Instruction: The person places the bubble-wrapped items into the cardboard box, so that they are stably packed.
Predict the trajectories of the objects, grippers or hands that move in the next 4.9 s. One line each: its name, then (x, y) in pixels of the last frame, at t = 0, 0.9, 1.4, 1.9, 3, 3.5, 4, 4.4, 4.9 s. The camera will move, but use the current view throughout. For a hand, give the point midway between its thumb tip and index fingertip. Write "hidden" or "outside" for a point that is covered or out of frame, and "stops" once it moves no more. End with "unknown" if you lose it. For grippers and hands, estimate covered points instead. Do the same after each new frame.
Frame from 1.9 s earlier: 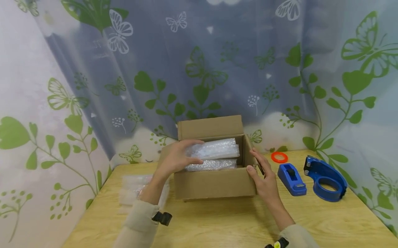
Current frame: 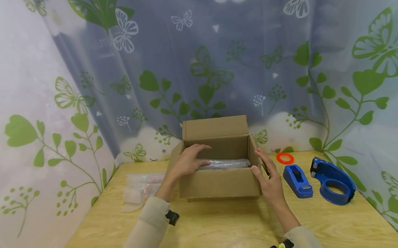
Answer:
left hand: (211, 154) (203, 146) (181, 150) (160, 161) (151, 183) (152, 188) (156, 190) (155, 191) (151, 188)

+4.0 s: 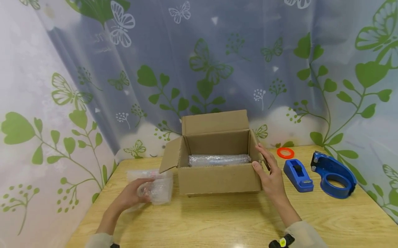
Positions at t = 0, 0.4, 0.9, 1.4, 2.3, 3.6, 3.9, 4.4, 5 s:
wide bubble-wrapped orange item: (150, 190) (150, 190) (146, 189) (135, 180) (130, 160) (182, 139) (196, 139) (214, 137) (226, 142)
left hand: (156, 186) (156, 187) (151, 185) (138, 175) (134, 156) (183, 136) (197, 136) (215, 134) (226, 139)

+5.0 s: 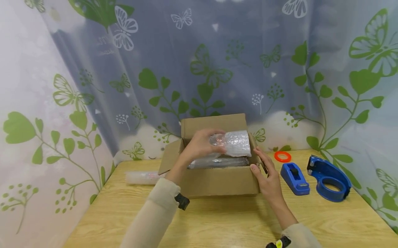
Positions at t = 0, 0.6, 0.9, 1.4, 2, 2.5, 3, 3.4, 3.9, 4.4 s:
wide bubble-wrapped orange item: (225, 145) (223, 152) (221, 153) (218, 155) (216, 158) stops
left hand: (225, 141) (224, 148) (222, 149) (220, 148) (200, 136) (174, 141) (162, 148) (158, 154) (155, 162) (155, 171)

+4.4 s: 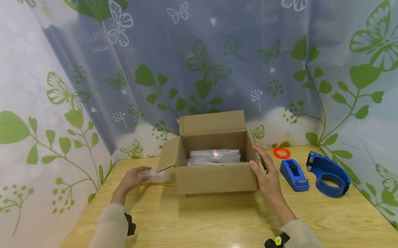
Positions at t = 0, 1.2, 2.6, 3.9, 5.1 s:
slim bubble-wrapped pink item: (149, 176) (141, 174) (151, 145) (212, 143) (215, 161)
left hand: (154, 170) (146, 172) (149, 146) (207, 143) (206, 148)

